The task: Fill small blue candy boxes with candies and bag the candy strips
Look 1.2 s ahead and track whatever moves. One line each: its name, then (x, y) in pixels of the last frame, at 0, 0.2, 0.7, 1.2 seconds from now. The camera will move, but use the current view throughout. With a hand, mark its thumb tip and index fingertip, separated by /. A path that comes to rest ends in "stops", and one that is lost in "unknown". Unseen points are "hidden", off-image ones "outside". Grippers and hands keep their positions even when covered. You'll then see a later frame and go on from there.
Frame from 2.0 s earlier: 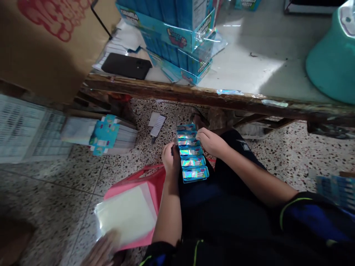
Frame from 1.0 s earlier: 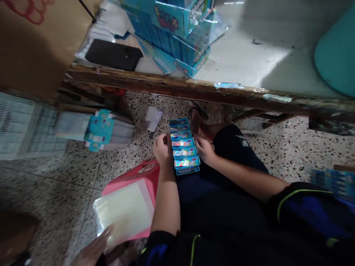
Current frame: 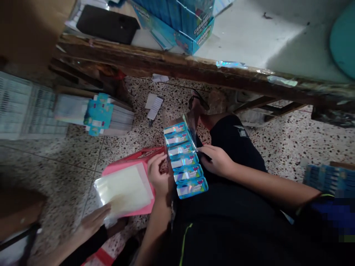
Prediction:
strip of blue candy boxes in a clear plastic sleeve: (184, 160) (185, 151) (183, 148) (190, 168)
left hand: (170, 161)/(167, 156) (168, 151)/(168, 151) (166, 150)/(168, 148) (180, 197)/(184, 198)
right hand: (202, 156)/(194, 152) (198, 152)/(190, 143) (196, 143)/(189, 142) (214, 179)/(204, 177)

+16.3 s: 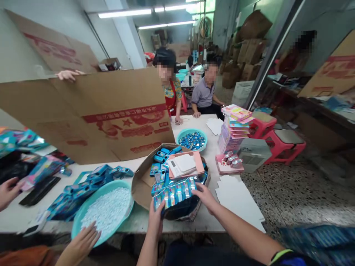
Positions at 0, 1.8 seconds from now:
strip of blue candy boxes in a clear plastic sleeve: (175, 193) (127, 165)
left hand: (163, 200)/(158, 195) (137, 163)/(137, 159)
right hand: (191, 191)/(192, 184) (136, 158)/(139, 157)

